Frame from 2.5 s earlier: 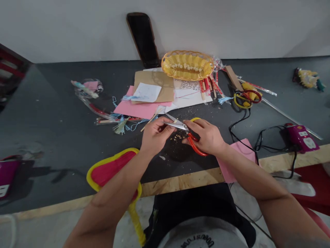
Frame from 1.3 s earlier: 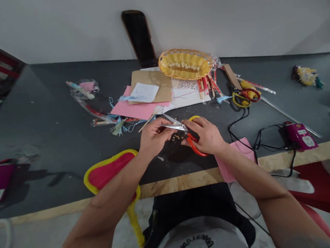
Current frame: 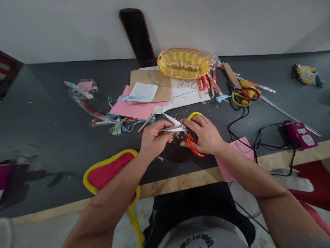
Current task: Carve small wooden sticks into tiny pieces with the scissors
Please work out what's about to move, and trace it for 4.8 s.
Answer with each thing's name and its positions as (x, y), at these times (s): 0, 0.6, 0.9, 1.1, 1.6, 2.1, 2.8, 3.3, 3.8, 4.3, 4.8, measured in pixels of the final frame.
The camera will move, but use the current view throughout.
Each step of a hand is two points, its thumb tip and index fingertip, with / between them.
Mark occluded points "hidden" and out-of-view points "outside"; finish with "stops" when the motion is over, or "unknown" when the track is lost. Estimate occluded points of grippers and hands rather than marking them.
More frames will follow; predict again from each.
scissors with red and yellow handles: (186, 130) (187, 131) (188, 132) (187, 132) (186, 132) (187, 131) (186, 132) (187, 134) (191, 126) (203, 114) (203, 112)
short wooden stick: (175, 132) (175, 131) (176, 131) (175, 131) (174, 134) (176, 130) (175, 132) (175, 131) (170, 121) (178, 125) (183, 129)
left hand: (176, 129)/(176, 131) (177, 128)/(176, 129) (178, 128)/(176, 130) (178, 128)/(176, 131) (176, 131)/(177, 135) (179, 128)/(176, 128) (178, 128)/(178, 132) (178, 129)/(177, 132) (173, 122)/(171, 124) (177, 126)/(178, 127) (179, 130)/(182, 132)
right hand: (179, 144)/(180, 122) (180, 142)/(181, 124) (180, 146)/(180, 126) (180, 146)/(180, 125) (180, 146)/(179, 124) (180, 142)/(181, 123) (179, 146)/(179, 123) (180, 148)/(180, 128) (186, 136)/(184, 116) (203, 120)/(204, 102) (188, 127)/(187, 128)

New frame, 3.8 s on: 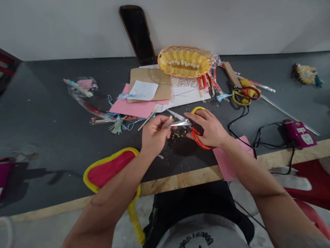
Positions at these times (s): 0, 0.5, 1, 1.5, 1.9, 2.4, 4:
scissors with red and yellow handles: (191, 124) (204, 113) (204, 111) (204, 111) (204, 111) (204, 111) (197, 108)
short wooden stick: (171, 119) (178, 124) (184, 128) (185, 131) (180, 128) (171, 129) (157, 118)
tiny wooden piece: hidden hidden hidden hidden (187, 130) (184, 131) (170, 118)
left hand: (174, 120)/(171, 123) (178, 125)/(179, 125) (180, 128)/(182, 130) (183, 132)/(185, 133) (183, 131)/(181, 130) (185, 132)/(183, 133) (174, 118)/(169, 119)
right hand: (187, 134)/(184, 114) (204, 119)/(205, 100) (189, 126)/(188, 127) (186, 131)/(186, 135) (187, 131)/(186, 132) (187, 131)/(183, 131) (199, 119)/(201, 99)

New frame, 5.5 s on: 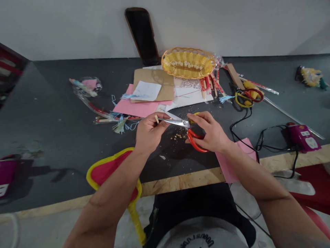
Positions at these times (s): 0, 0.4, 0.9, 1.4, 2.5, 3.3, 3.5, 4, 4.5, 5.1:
scissors with red and yellow handles: (189, 126) (188, 126) (190, 122) (204, 112) stops
short wooden stick: (157, 119) (156, 120) (155, 119) (167, 126) (168, 116) (183, 128) stops
tiny wooden piece: (170, 121) (169, 121) (170, 120) (179, 128) hidden (188, 127) (188, 127) hidden hidden (189, 128)
left hand: (171, 119)/(169, 120) (170, 120)/(169, 120) (170, 119)/(169, 120) (180, 129)/(179, 130) (171, 119)/(174, 112) (187, 131)/(186, 129) (188, 133)/(187, 130) (185, 130)/(184, 129) stops
right hand: (187, 140)/(186, 116) (185, 140)/(185, 117) (187, 135)/(189, 114) (208, 115)/(205, 105) (189, 130)/(186, 132) (189, 126)/(187, 126) (188, 128)/(187, 128) (190, 128)/(188, 131) (190, 129)/(187, 131) (191, 128)/(190, 130)

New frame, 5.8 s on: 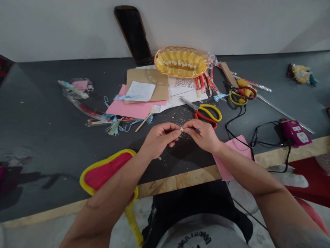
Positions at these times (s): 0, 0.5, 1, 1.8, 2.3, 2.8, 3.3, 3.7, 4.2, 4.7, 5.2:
scissors with red and yellow handles: (200, 110) (200, 110) (200, 110) (199, 108) (188, 123) (184, 128) stops
short wooden stick: (181, 130) (181, 130) (169, 119) (168, 117) (165, 117) (170, 124) (171, 124) (172, 125) stops
left hand: (185, 132)/(181, 132) (184, 132)/(181, 132) (171, 120)/(170, 120) (171, 119)/(168, 121) (169, 118)/(165, 119) (170, 123)/(169, 121) (171, 124)/(170, 122) (173, 125)/(170, 122) (172, 126)/(170, 124) stops
right hand: (183, 129)/(183, 132) (183, 129)/(183, 132) (184, 129)/(182, 132) (202, 116)/(205, 107) (182, 141)/(185, 110) (178, 147)/(179, 116) (177, 145)/(179, 117) (177, 142)/(180, 118) stops

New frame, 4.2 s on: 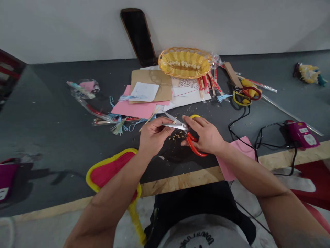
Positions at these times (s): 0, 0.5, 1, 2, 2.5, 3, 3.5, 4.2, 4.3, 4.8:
left hand: (176, 126)/(173, 124) (175, 126)/(174, 125) (176, 126)/(175, 126) (176, 127)/(174, 126) (175, 128)/(174, 127) (176, 129)/(175, 132) (177, 128)/(176, 129) (178, 127)/(176, 128) (177, 128)/(177, 129) (178, 128)/(178, 132)

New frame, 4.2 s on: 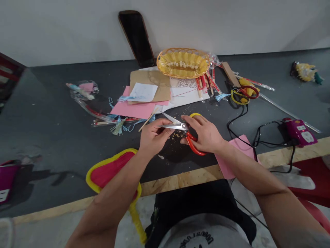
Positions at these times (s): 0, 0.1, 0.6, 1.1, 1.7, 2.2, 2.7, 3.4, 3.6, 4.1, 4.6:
scissors with red and yellow handles: (187, 129) (186, 129) (186, 130) (186, 128) (186, 130) (186, 134) (185, 131) (186, 134) (185, 129) (191, 118) (204, 110)
short wooden stick: (175, 128) (174, 130) (174, 130) (174, 129) (174, 130) (174, 129) (173, 131) (174, 127) (172, 131) (168, 117) (174, 120)
left hand: (177, 127)/(175, 128) (175, 127)/(175, 129) (176, 128)/(177, 131) (176, 127)/(174, 128) (175, 128)/(175, 130) (173, 126)/(174, 130) (174, 128)/(173, 134) (173, 127)/(174, 131) (174, 126)/(173, 129) (170, 119)/(172, 122) (174, 123)/(175, 123)
right hand: (179, 143)/(181, 117) (178, 145)/(181, 116) (178, 144)/(180, 118) (178, 142)/(181, 117) (178, 144)/(180, 118) (180, 146)/(179, 124) (178, 146)/(179, 119) (180, 148)/(178, 125) (179, 144)/(180, 119) (185, 129)/(188, 107) (200, 118)/(205, 98)

